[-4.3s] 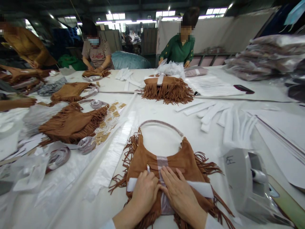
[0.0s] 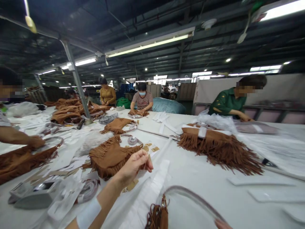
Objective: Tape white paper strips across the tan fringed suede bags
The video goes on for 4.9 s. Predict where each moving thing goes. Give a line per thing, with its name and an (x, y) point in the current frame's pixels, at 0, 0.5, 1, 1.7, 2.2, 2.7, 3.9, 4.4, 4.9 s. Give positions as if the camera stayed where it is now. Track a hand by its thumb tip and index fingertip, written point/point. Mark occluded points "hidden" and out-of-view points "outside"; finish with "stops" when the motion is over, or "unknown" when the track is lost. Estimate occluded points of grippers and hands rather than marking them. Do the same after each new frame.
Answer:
kraft hang tag with string: (145, 150) outside hidden hidden hidden outside hidden hidden outside
left hand: (149, 155)/(147, 159) outside outside (228, 223)/outside outside outside outside unknown

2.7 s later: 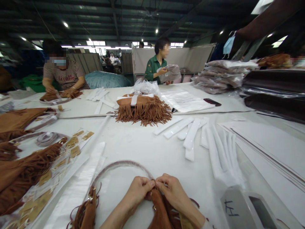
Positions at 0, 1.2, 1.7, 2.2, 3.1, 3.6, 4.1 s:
tan fringed suede bag: (157, 218) (157, 219) (160, 226) outside stops
kraft hang tag with string: (185, 221) hidden hidden (163, 177) (162, 173) (155, 178) (161, 171)
left hand: (157, 180)/(153, 190) (157, 175)/(158, 182) unknown
right hand: (156, 180)/(156, 190) (156, 173)/(157, 179) unknown

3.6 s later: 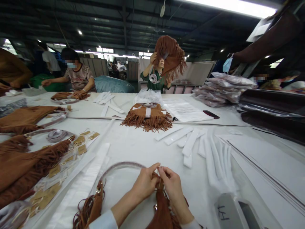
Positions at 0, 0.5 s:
kraft hang tag with string: (156, 179) (163, 172)
left hand: (156, 178)/(161, 165) (161, 164)/(162, 148)

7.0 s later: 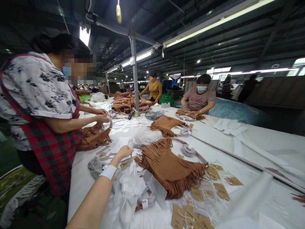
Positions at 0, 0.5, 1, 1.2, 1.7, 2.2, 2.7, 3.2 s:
short strip of tape: (130, 146) (150, 154) hidden hidden hidden hidden hidden hidden
left hand: (134, 149)/(132, 152) (151, 147)/(149, 151) unknown

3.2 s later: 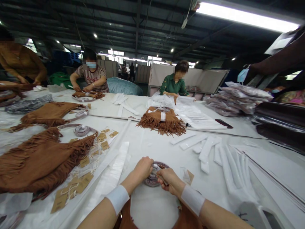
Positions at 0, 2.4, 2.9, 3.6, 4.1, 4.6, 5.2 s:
tan fringed suede bag: (179, 223) hidden hidden (187, 197) (125, 199) (127, 203) outside
coiled wrapped shoulder strap: (153, 176) (158, 170) (157, 172) (152, 181) (150, 180) (151, 180) (155, 177)
short strip of tape: (160, 176) hidden hidden hidden hidden hidden (155, 167)
left hand: (150, 167)/(151, 166) (154, 173)/(155, 165) (153, 176)/(154, 171) (153, 168)/(153, 171) (149, 163)/(147, 163) (151, 164)/(151, 163) (150, 167)/(153, 168)

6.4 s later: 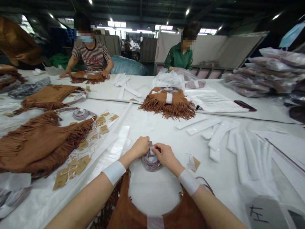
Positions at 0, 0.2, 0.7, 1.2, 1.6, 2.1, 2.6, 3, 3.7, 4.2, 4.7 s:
tan fringed suede bag: (157, 221) (157, 220) (156, 218) (155, 216) (153, 215) (146, 214) (143, 214) (143, 214) (142, 214) (143, 212) (138, 209)
left hand: (147, 144)/(148, 144) (149, 146)/(150, 146) (151, 148)/(151, 148) (150, 151)/(152, 151) (152, 146)/(150, 150) (149, 144)/(152, 147) (150, 143)/(151, 147) (151, 143)/(152, 147) (151, 149)/(155, 148) (152, 149)/(152, 148) (152, 149)/(152, 149)
right hand: (153, 149)/(153, 151) (154, 148)/(154, 151) (155, 146)/(155, 148) (155, 153)/(152, 151) (155, 153)/(150, 150) (156, 152)/(151, 149) (156, 151)/(151, 149) (156, 150)/(153, 144) (155, 150)/(154, 149) stops

